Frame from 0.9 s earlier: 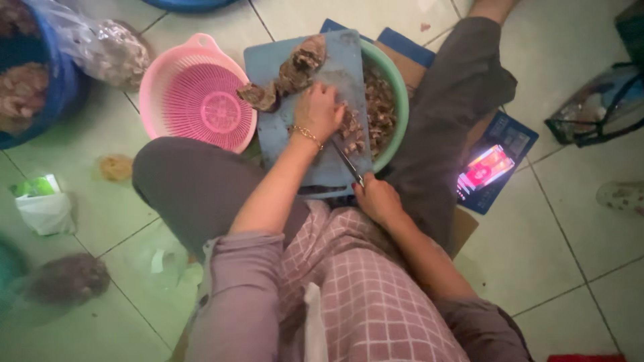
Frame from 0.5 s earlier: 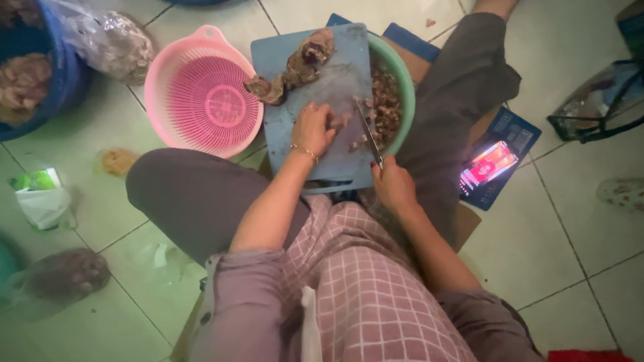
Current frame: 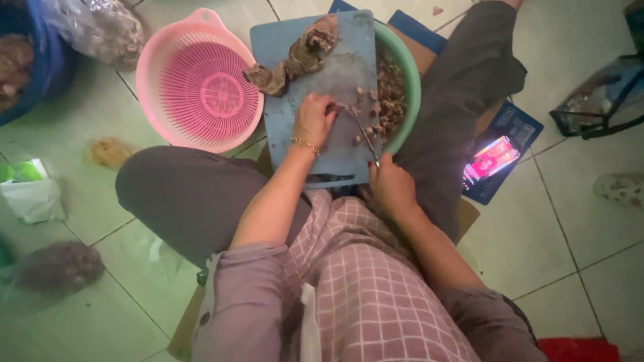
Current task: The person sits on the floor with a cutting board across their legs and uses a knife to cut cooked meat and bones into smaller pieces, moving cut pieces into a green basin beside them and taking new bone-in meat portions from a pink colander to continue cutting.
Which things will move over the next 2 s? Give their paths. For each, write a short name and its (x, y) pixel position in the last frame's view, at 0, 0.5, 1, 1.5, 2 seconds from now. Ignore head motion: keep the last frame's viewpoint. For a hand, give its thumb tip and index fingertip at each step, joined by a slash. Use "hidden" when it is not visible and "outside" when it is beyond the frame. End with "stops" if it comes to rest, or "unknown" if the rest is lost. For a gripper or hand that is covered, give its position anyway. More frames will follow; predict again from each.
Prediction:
kitchen knife: (366, 139) (357, 137) (360, 137) (343, 124) (357, 127)
right hand: (371, 164)/(383, 167) (364, 155)/(371, 156) (370, 165)/(380, 166) (356, 145)/(367, 140) (367, 159)/(379, 159)

